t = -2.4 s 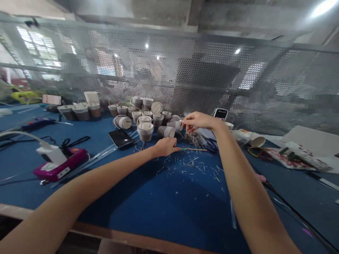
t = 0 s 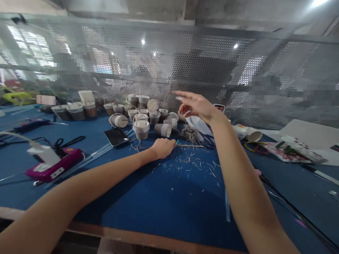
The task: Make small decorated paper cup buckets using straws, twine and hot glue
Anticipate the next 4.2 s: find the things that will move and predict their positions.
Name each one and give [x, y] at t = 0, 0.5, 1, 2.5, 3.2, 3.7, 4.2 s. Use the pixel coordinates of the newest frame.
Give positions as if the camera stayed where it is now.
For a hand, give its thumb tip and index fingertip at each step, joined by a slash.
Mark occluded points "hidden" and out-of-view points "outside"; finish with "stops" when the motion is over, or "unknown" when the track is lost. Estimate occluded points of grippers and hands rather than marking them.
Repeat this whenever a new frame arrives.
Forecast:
left hand: [174, 145]/[172, 144] [173, 141]/[172, 134] [170, 111]/[165, 113] [154, 108]/[152, 115] [157, 110]/[154, 117] [156, 106]/[155, 101] [173, 127]/[171, 122]
right hand: [179, 101]/[174, 100] [177, 105]/[182, 112] [172, 106]/[178, 107] [157, 110]/[160, 112] [162, 113]/[165, 109] [167, 111]/[176, 111] [168, 112]/[168, 115]

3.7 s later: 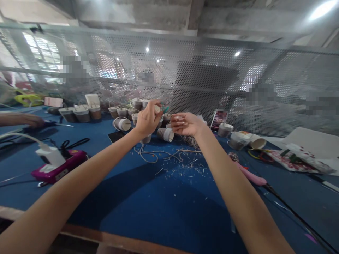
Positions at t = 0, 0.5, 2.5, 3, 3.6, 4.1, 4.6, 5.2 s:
stack of red and white paper cups: [245, 93] hidden hidden [181, 121] [168, 144] [167, 143] [166, 144] [172, 112]
red and white paper cup: hidden hidden hidden hidden hidden hidden [183, 121] [173, 156]
left hand: [161, 111]/[160, 107] [177, 132]/[175, 127] [176, 124]/[176, 105] [184, 133]/[181, 110] [184, 136]/[181, 134] [182, 134]/[180, 132] [183, 135]/[177, 128] [163, 92]/[171, 98]
right hand: [172, 117]/[180, 116] [172, 117]/[172, 121] unknown

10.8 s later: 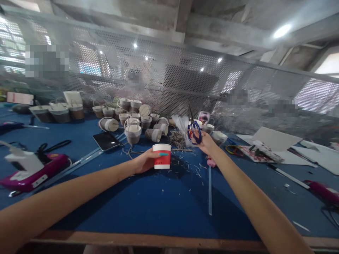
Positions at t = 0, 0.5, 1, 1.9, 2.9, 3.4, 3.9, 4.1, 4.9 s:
blue-handled scissors: [193, 128] [199, 128] [212, 125] [177, 152] [177, 151] stops
left hand: [162, 156]/[167, 150] [162, 156]/[167, 150] [162, 154]/[166, 149] [161, 155]/[167, 153] [163, 154]/[167, 153] [164, 153]/[166, 151] [164, 158]/[167, 152] [161, 157]/[167, 153] [167, 162]/[167, 152]
right hand: [191, 132]/[195, 134] [195, 123]/[201, 128] [205, 130]/[207, 131] [178, 159]/[184, 154] [178, 158]/[184, 155] [179, 159]/[184, 156] [178, 158]/[185, 155] [179, 158]/[186, 156] [182, 157]/[188, 154]

